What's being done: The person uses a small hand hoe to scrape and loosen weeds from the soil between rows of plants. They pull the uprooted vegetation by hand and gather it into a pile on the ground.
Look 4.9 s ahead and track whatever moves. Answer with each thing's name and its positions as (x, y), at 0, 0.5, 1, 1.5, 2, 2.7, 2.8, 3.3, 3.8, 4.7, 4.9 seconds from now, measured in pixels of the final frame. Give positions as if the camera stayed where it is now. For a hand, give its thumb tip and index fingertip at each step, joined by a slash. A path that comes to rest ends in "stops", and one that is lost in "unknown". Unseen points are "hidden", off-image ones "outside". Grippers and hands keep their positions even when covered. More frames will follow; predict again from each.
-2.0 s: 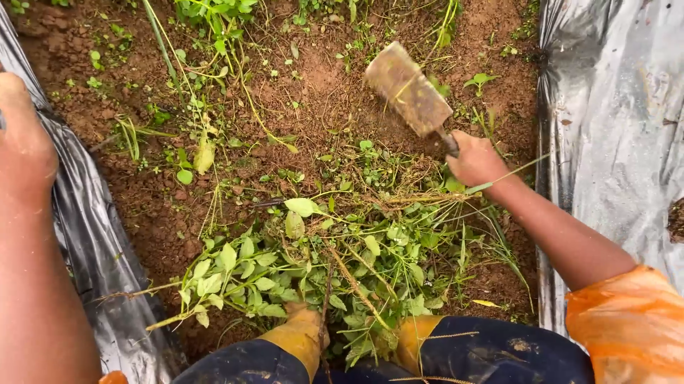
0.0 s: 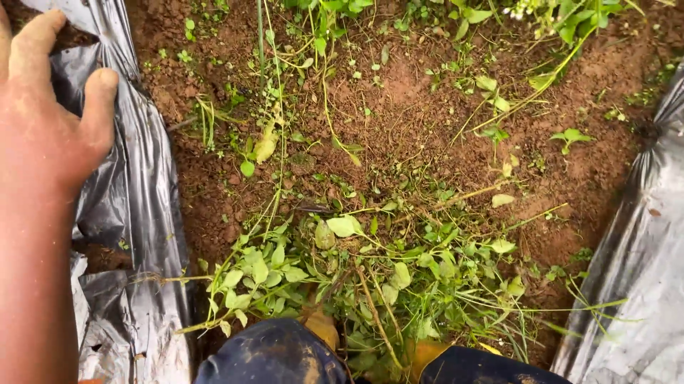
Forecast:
muddy cleaver-like hand hoe: hidden (370, 18) (359, 78) (474, 224) (677, 311) outside outside outside (590, 301) hidden hidden
left hand: (101, 74)/(57, 19) (91, 73)/(55, 40) (98, 77)/(69, 42) (110, 78)/(52, 30) (80, 69)/outside (82, 64)/outside (87, 70)/outside (96, 75)/outside (95, 78)/outside (87, 58)/outside (81, 55)/outside

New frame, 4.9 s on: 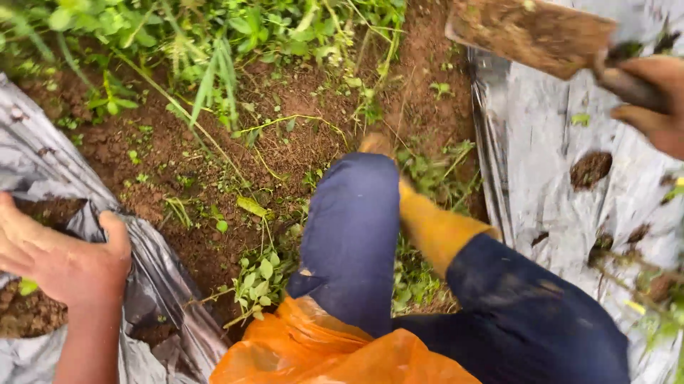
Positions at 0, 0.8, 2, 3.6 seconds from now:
muddy cleaver-like hand hoe: hidden (311, 149) (242, 104) (291, 120)
left hand: (98, 213)/(6, 206) (104, 209)/(19, 205) (107, 211)/(36, 204) (95, 219)/(34, 204)

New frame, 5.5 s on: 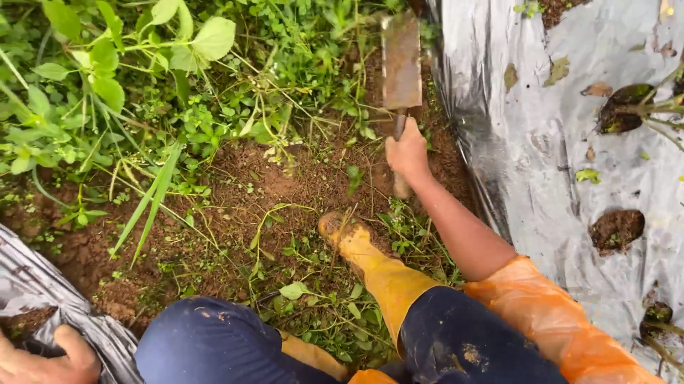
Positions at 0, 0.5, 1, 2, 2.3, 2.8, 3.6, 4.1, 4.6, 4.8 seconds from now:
muddy cleaver-like hand hoe: (402, 87) (386, 95) (359, 121) (350, 119) (354, 125) (351, 134) (369, 156) (423, 115) (390, 132) (378, 183)
right hand: (391, 144)/(393, 136) (393, 141)/(393, 133) (384, 153)/(382, 144) (365, 155)/(366, 133) (367, 160)/(372, 136) (368, 170)/(363, 160) (389, 194)/(397, 190) (428, 168)/(441, 152) (418, 182)/(420, 164) (416, 219)/(409, 205)

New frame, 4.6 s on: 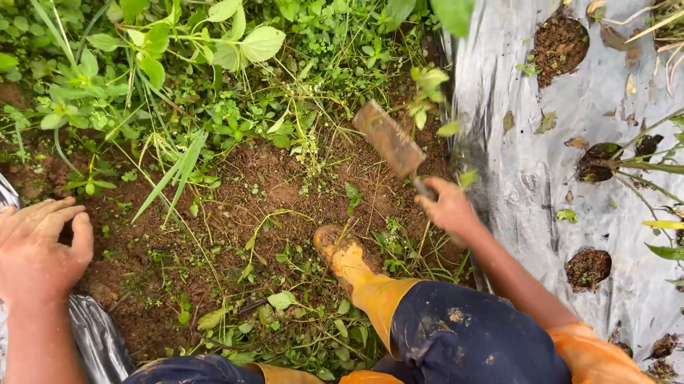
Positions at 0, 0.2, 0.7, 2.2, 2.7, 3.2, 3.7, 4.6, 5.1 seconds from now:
muddy cleaver-like hand hoe: (398, 151) (381, 197) (469, 92) (430, 97) (431, 91) (443, 84) (417, 97) (402, 109) (387, 96)
right hand: (419, 200)/(420, 184) (413, 234)/(407, 222) (462, 153)/(474, 137) (423, 142)/(428, 133) (421, 141)/(429, 130) (433, 142)/(440, 131) (412, 144)/(418, 137) (388, 156)/(387, 148) (380, 143)/(378, 136)

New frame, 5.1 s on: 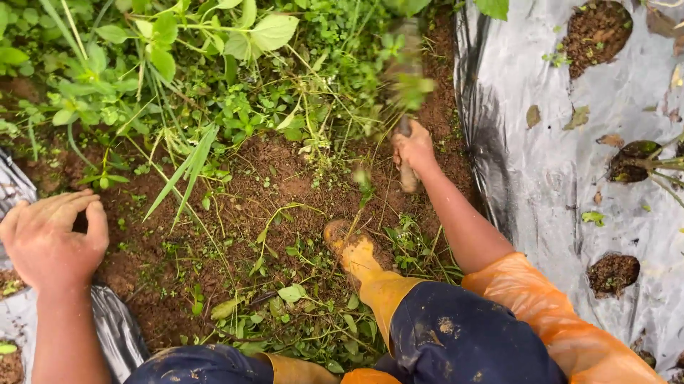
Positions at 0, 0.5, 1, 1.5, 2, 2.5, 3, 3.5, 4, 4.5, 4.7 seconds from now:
muddy cleaver-like hand hoe: (406, 91) (384, 103) (395, 99) (389, 107) (380, 105) (364, 132) (428, 137) (364, 120) (374, 109) (366, 127) (346, 141)
left hand: (87, 195)/(94, 198) (89, 195)/(94, 198) (95, 198)/(99, 201) (95, 196)/(99, 200) (98, 194)/(102, 199) (100, 196)/(103, 198) (100, 201)/(103, 201) stops
right hand: (397, 139)/(395, 133) (388, 147)/(384, 143) (385, 148)/(386, 145) (392, 152)/(389, 145) (371, 157)/(368, 148) (374, 172)/(374, 144) (427, 184)/(432, 180) (378, 157)/(376, 151) (369, 170)/(363, 164) (379, 168)/(379, 167) (365, 181)/(361, 167)

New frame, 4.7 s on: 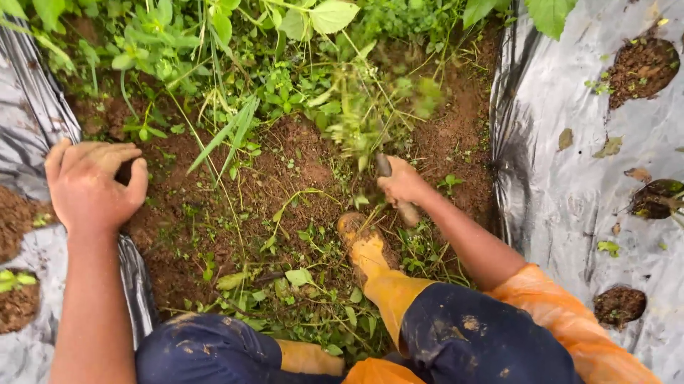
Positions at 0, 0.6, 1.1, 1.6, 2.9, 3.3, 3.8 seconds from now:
muddy cleaver-like hand hoe: (376, 137) (372, 146) (377, 188) (425, 111) (366, 118) (371, 105) (366, 130)
right hand: (388, 178)/(385, 165) (383, 188)/(382, 185) (412, 231)/(415, 227) (429, 167)/(433, 166) (380, 160)/(376, 145) (372, 163)/(369, 156) (381, 163)/(378, 153)

